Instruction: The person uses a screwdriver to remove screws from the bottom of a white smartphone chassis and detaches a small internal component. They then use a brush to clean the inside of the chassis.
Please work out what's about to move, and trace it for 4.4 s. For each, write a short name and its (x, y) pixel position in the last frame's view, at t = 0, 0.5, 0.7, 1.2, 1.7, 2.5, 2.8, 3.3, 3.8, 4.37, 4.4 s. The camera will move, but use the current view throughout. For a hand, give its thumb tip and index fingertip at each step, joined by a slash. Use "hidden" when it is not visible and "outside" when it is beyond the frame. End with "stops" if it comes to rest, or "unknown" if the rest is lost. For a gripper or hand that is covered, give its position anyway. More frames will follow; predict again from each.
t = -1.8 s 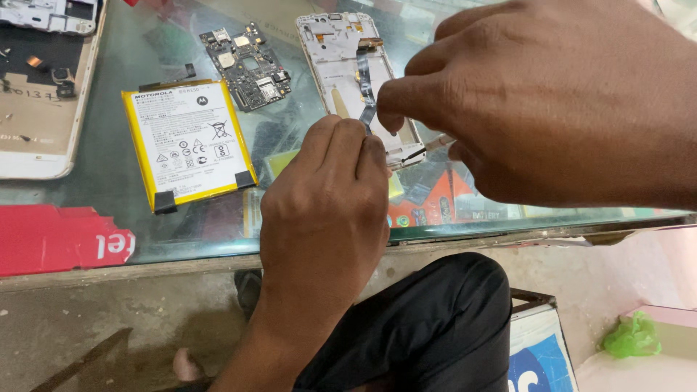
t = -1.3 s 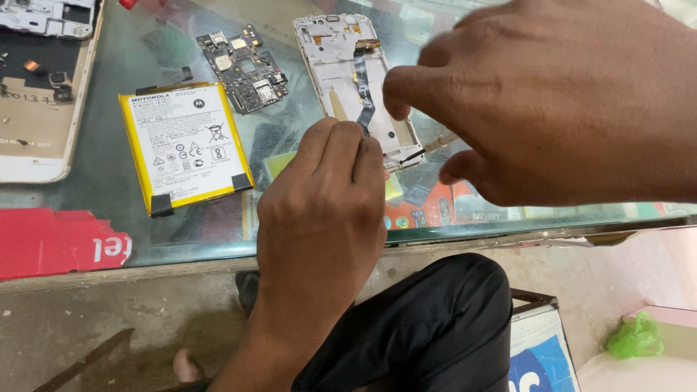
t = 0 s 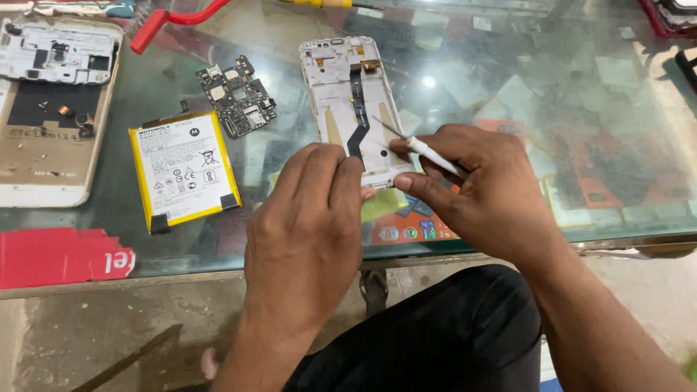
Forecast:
white-handled screwdriver: (430, 155) (403, 138) (397, 133) (394, 124) (432, 80) (390, 111) (389, 118) (394, 125) (409, 123) (451, 86) (452, 87)
white phone chassis with black ribbon cable: (353, 111) (354, 105) (353, 98) (354, 94) (357, 94) (352, 105) (349, 106) (362, 106) (368, 116) stops
narrow white plastic speaker module: (372, 181) (372, 181) (372, 181) (372, 181) hidden hidden hidden (379, 175) (385, 139) (348, 155) (348, 155)
left hand: (362, 193)/(351, 164) (355, 172)/(347, 149) (353, 168)/(350, 144) (357, 159)/(349, 141) (382, 172)/(378, 148) (381, 182)/(385, 145) (373, 181)/(385, 148) (375, 171)/(375, 138) (373, 135)/(373, 121) (327, 111)/(340, 113) (327, 112)/(341, 113)
right hand: (407, 183)/(409, 152) (390, 167)/(390, 142) (384, 160)/(387, 135) (388, 153)/(389, 123) (414, 128)/(409, 103) (389, 137)/(377, 109) (382, 140)/(373, 101) (386, 148)/(382, 112) (395, 145)/(387, 116) (419, 115)/(410, 107) (420, 115)/(411, 108)

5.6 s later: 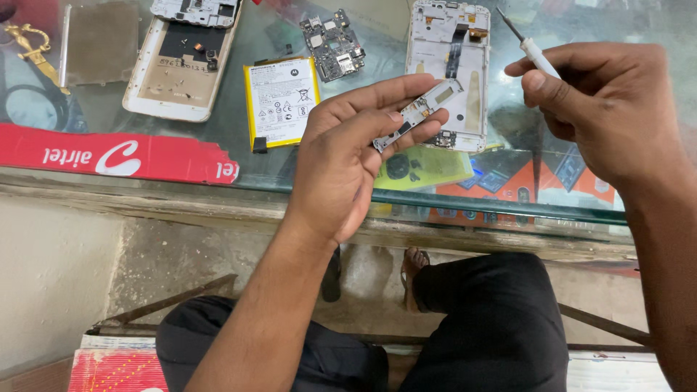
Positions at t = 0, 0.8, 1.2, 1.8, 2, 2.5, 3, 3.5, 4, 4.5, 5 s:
white-handled screwdriver: (536, 54) (534, 57) (533, 58) (562, 66) (522, 137) (487, 171) (481, 173) (483, 173) (551, 142) (486, 168) (484, 169)
narrow white plastic speaker module: (416, 113) (422, 121) (423, 122) (416, 112) (415, 117) (415, 125) stops
left hand: (391, 117)/(430, 87) (415, 148)/(435, 75) (415, 150)/(438, 86) (404, 112)/(424, 90) (414, 119)/(425, 95) (428, 121)/(432, 103) (422, 127)/(427, 115) (422, 130)/(423, 115) (422, 133)/(426, 116) (420, 127)/(419, 113) (418, 133)/(418, 117)
right hand: (523, 78)/(518, 74) (520, 77)/(517, 74) (521, 79)/(516, 75) (557, 81)/(544, 44) (516, 156)/(534, 117) (495, 177)/(510, 169) (488, 177)/(508, 170) (491, 182)/(508, 170) (542, 174)/(560, 152) (501, 170)/(516, 162) (500, 170)/(512, 164)

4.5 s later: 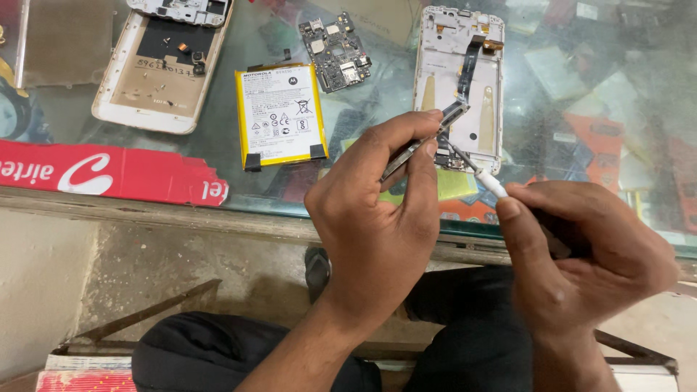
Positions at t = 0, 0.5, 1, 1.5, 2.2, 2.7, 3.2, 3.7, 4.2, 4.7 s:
white-handled screwdriver: (493, 186) (491, 187) (483, 180) (493, 191) (483, 181) (479, 182) (484, 188) (474, 179) (481, 190) (489, 187)
left hand: (427, 143)/(428, 128) (425, 148)/(426, 133) (421, 147)/(416, 134) (421, 149)/(417, 136) (419, 150)/(414, 152) (415, 154)/(411, 159) (411, 158)/(421, 141) (407, 157)/(417, 139) (410, 158)/(418, 142) (413, 152)/(413, 141)
right hand: (509, 189)/(526, 181) (508, 189)/(521, 184) (490, 184)/(500, 173) (479, 188)/(502, 177) (488, 179)/(494, 176) (488, 182)/(491, 181) (476, 187)/(493, 172) (482, 175)/(485, 185) (467, 186)/(490, 178) (485, 182)/(505, 173)

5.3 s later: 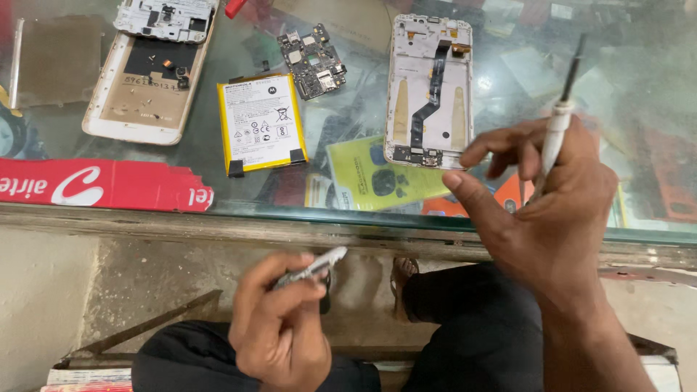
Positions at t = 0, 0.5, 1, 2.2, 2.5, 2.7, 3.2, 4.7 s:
white-handled screwdriver: (555, 131) (524, 111) (531, 106) (526, 99) (508, 100) (507, 99) (515, 97) (548, 89)
narrow white plastic speaker module: (309, 269) (338, 288) (345, 292) (344, 292) (362, 300) (377, 283) (408, 181) (400, 187)
small black charging circuit board: (417, 157) (424, 156) (425, 155) (430, 157) (427, 160) (427, 161) (427, 160) (435, 147)
left hand: (310, 279)/(313, 283) (332, 295)/(338, 289) (339, 300)/(344, 293) (337, 298)/(344, 292) (360, 309)/(367, 302) (386, 287)/(382, 277) (421, 216)/(408, 187) (418, 214)/(405, 186)
right hand: (458, 165)/(513, 156) (452, 160)/(508, 150) (458, 147)/(508, 149) (461, 141)/(507, 147) (456, 140)/(494, 147) (457, 140)/(491, 143) (454, 139)/(494, 142) (466, 136)/(510, 136)

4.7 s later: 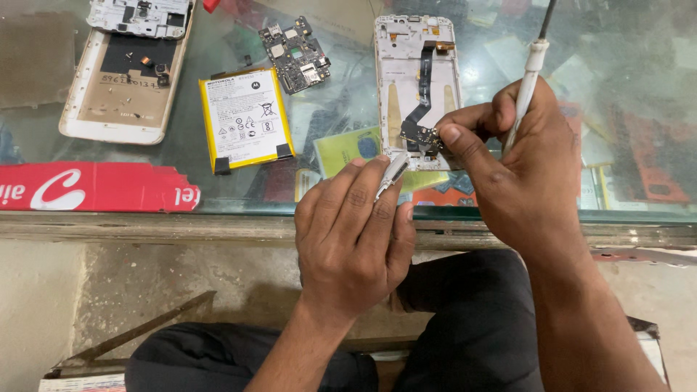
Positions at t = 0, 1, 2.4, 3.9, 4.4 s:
white-handled screwdriver: (530, 76) (592, 60) (532, 77) (570, 66) (547, 74)
narrow white plastic speaker module: (389, 179) (380, 180) (322, 129) stops
small black charging circuit board: (421, 137) (530, 111) (436, 155) (235, 46) (235, 46)
left hand: (407, 205)/(394, 178) (392, 201)/(387, 175) (413, 152)/(416, 135) (359, 119)/(361, 93) (402, 163)/(411, 161)
right hand: (452, 126)/(495, 125) (521, 133)/(554, 108) (469, 124)/(503, 129) (493, 118)/(531, 124) (476, 117)/(512, 122)

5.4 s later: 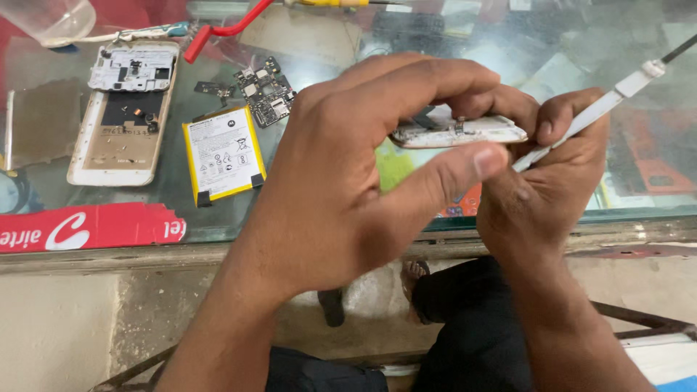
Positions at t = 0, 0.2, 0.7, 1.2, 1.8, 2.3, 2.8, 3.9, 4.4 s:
white-handled screwdriver: (612, 100) (618, 105) (603, 96) (560, 151) (448, 177) (569, 104) hidden hidden hidden
white phone chassis with black ribbon cable: (452, 126) (466, 123) (450, 117) (398, 142) (378, 132) stops
left hand: (484, 156)/(500, 110) (447, 128)/(486, 87) (449, 122)/(465, 87) (409, 192)/(394, 187) (396, 201)/(378, 198) (371, 204)/(365, 185) (353, 200)/(365, 186) (332, 246)/(333, 237) (331, 344)/(315, 320)
right hand: (489, 128)/(542, 141) (504, 127)/(541, 144) (492, 131)/(531, 131) (438, 173)/(509, 174) (446, 183)/(425, 159) (476, 142)/(501, 179) (417, 41)/(426, 46) (443, 8)/(475, 40) outside/(451, 17)

